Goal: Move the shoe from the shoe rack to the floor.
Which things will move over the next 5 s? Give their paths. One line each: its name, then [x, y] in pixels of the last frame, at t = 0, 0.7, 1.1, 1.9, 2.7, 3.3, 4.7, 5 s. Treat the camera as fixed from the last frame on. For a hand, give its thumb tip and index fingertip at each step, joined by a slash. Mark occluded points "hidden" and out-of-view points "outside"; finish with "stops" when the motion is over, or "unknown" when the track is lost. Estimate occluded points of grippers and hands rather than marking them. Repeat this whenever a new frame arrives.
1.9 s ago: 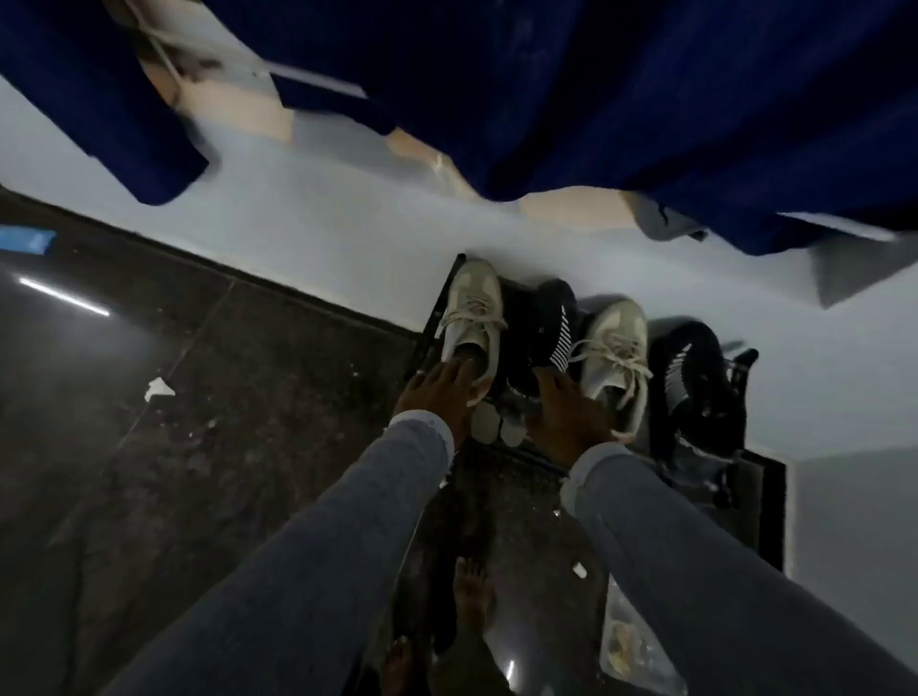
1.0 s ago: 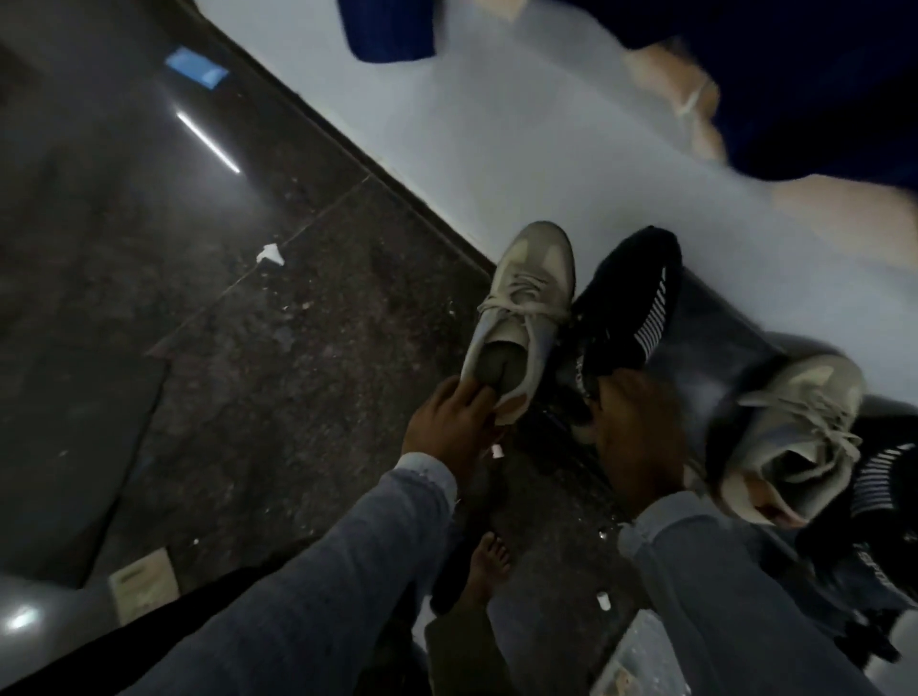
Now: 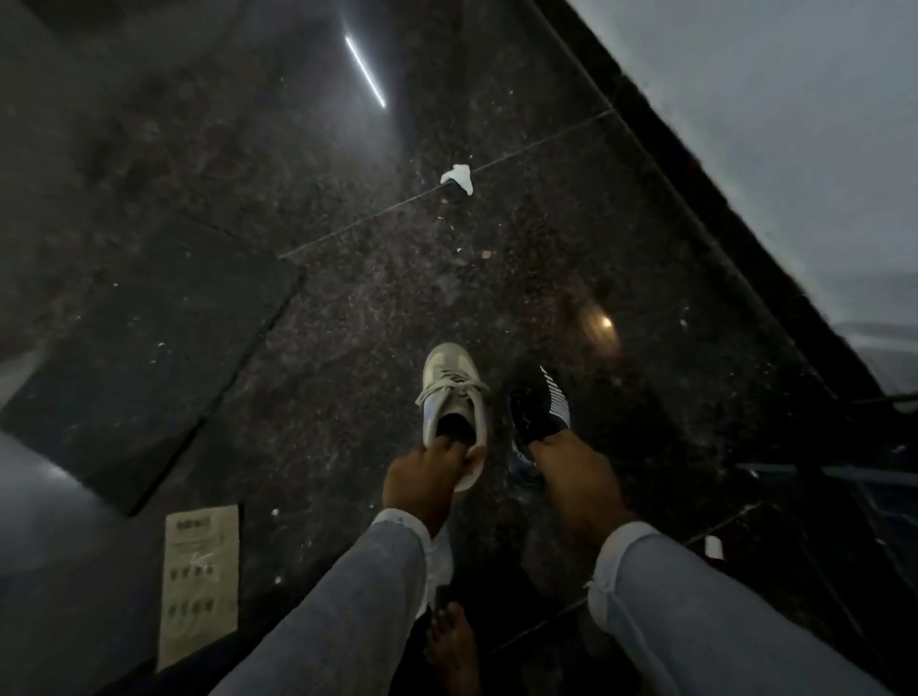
black sneaker with white stripes: [538, 419] [509, 412] [522, 406] stops
beige lace-up sneaker: outside outside outside outside outside hidden [658, 420] [630, 388]
black sneaker with white stripes: outside outside outside outside outside outside [717, 446] [685, 414]
left hand: [463, 460]/[462, 450] [450, 434]/[449, 416] [541, 365]/[537, 313] outside unknown
right hand: [536, 461]/[532, 448] [512, 434]/[513, 425] [565, 365]/[578, 323] outside unknown

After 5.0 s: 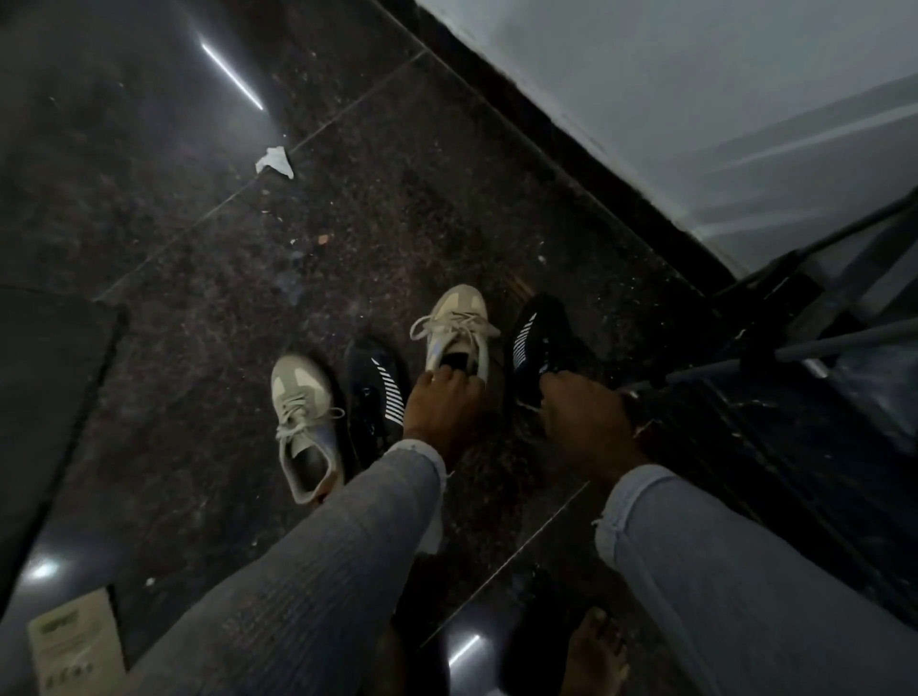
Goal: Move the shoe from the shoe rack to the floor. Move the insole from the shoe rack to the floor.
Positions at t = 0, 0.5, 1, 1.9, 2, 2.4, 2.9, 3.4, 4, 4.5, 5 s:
beige lace-up sneaker: [458, 347] [461, 384] stops
black sneaker with white stripes: [542, 356] [542, 377] stops
left hand: [475, 392]/[473, 394] [510, 389]/[506, 346] [598, 378]/[645, 180] unknown
right hand: [545, 400]/[546, 389] [540, 400]/[550, 347] [684, 336]/[771, 174] unknown

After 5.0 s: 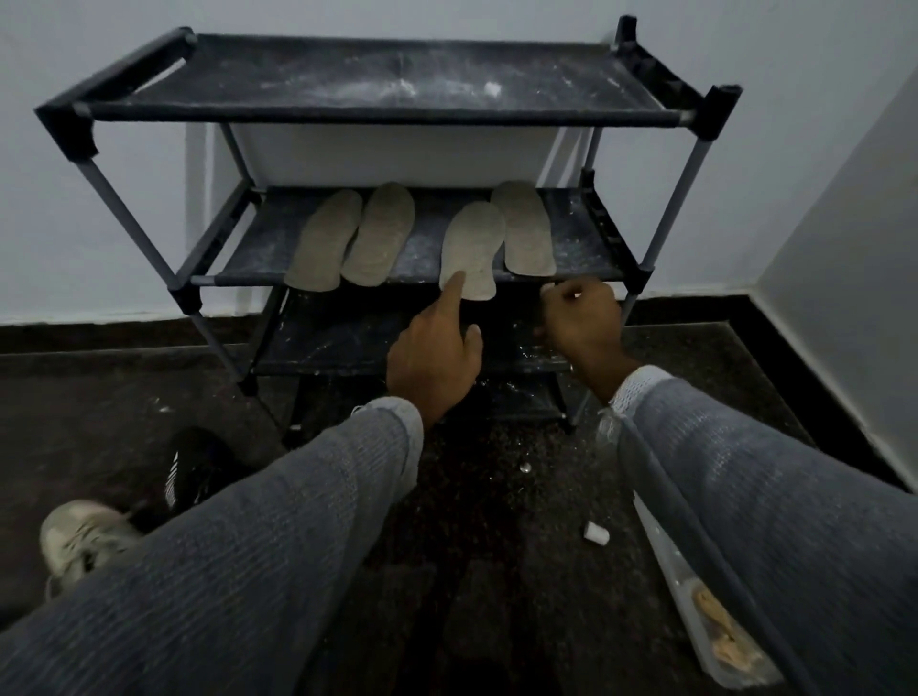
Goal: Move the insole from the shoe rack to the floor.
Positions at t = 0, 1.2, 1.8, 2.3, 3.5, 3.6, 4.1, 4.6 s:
gray-beige insole: [470, 250] [474, 283] [485, 307] [484, 448] [485, 576] [485, 574] [483, 561] [463, 567]
gray-beige insole: [525, 228] [528, 298] [545, 320] [563, 469] [550, 571] stops
left hand: [479, 319]/[461, 264] [471, 330]/[474, 314] [474, 326]/[470, 319] [474, 483]/[466, 465] outside/[477, 658] outside/[470, 688] [510, 682]/[506, 612] [495, 645]/[493, 579]
right hand: [542, 280]/[542, 310] [536, 314]/[533, 325] [572, 342]/[569, 346] [598, 483]/[595, 491] [576, 677]/[562, 643] outside/[558, 654] outside/[552, 626] [551, 664]/[553, 587]

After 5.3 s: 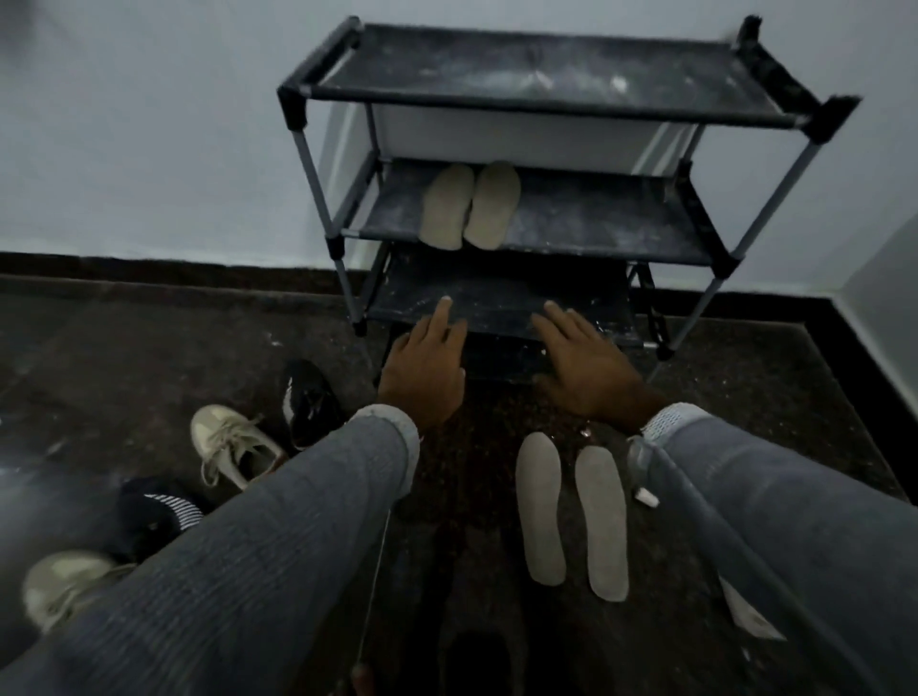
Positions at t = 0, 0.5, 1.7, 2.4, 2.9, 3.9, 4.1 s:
gray-beige insole: [446, 205] [446, 205] [408, 420] [393, 493] [397, 505] [408, 484] [409, 484]
gray-beige insole: [492, 205] [492, 205] [500, 374] [487, 502] [484, 502] [476, 481] [476, 478]
left hand: [462, 365]/[460, 312] [462, 289]/[439, 222] [446, 535]/[394, 471] [437, 591]/[381, 543] [438, 601]/[385, 556] [434, 598]/[429, 547] [436, 599]/[430, 546]
right hand: [534, 375]/[536, 307] [471, 283]/[498, 228] [495, 482]/[496, 475] [488, 576]/[489, 569] [484, 581]/[490, 571] [467, 609]/[477, 551] [465, 603]/[475, 547]

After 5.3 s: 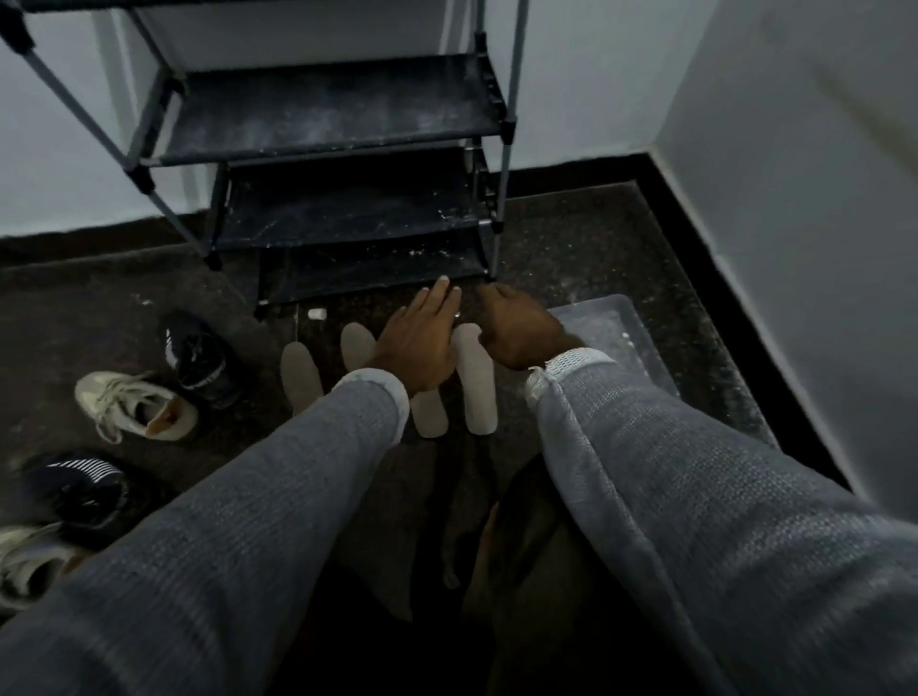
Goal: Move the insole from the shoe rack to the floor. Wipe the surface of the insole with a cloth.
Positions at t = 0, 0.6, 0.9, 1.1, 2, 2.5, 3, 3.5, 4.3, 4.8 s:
small pale orange cloth: [591, 406] [591, 406] [591, 406] [591, 406] [591, 406] [588, 399] [585, 396] [546, 385] [532, 396] [524, 411]
left hand: [456, 340]/[454, 281] [498, 359]/[499, 304] [493, 377]/[493, 326] [492, 389]/[492, 338] [509, 413]/[513, 370] [508, 417]/[510, 374] [506, 421]/[504, 382] [541, 412]/[528, 372] [517, 385]/[521, 400] [473, 412]/[461, 417]
right hand: [482, 336]/[480, 294] [569, 346]/[570, 316] [569, 360]/[570, 328] [588, 373]/[586, 343] [588, 432]/[586, 408] [579, 433]/[585, 408] [590, 388]/[592, 390] [556, 374]/[553, 375] [534, 396]/[539, 404] [519, 404]/[528, 422]

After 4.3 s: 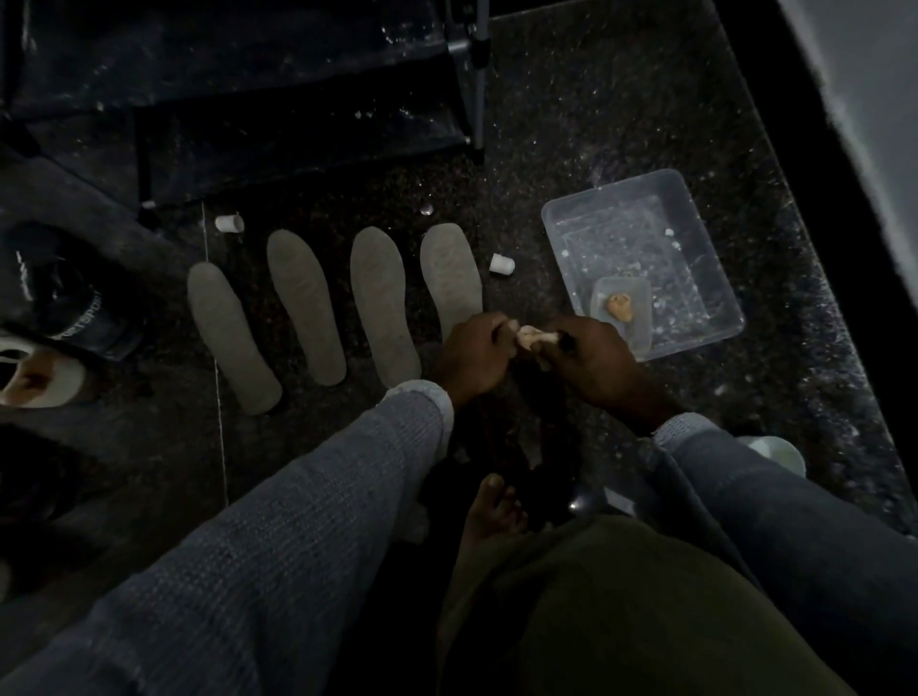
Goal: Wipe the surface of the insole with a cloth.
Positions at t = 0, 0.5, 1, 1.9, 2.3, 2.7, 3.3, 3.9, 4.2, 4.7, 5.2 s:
gray-beige insole: [455, 290] [455, 290] [457, 301] [325, 201] [281, 176] [200, 167] [165, 179] [194, 217] [194, 230] [202, 255] [181, 256]
small pale orange cloth: [534, 339] [522, 357] [502, 364] [408, 169] [340, 71] [207, 31] outside outside outside outside outside
left hand: [511, 323]/[517, 344] [451, 357]/[437, 361] [463, 364]/[443, 369] [328, 213]/[272, 235] [181, 147]/[194, 227] outside outside outside outside outside outside
right hand: [537, 341]/[544, 352] [514, 348]/[527, 374] [492, 357]/[503, 376] [387, 158]/[386, 182] [299, 68]/[295, 72] [128, 10]/[136, 4] outside outside outside outside outside

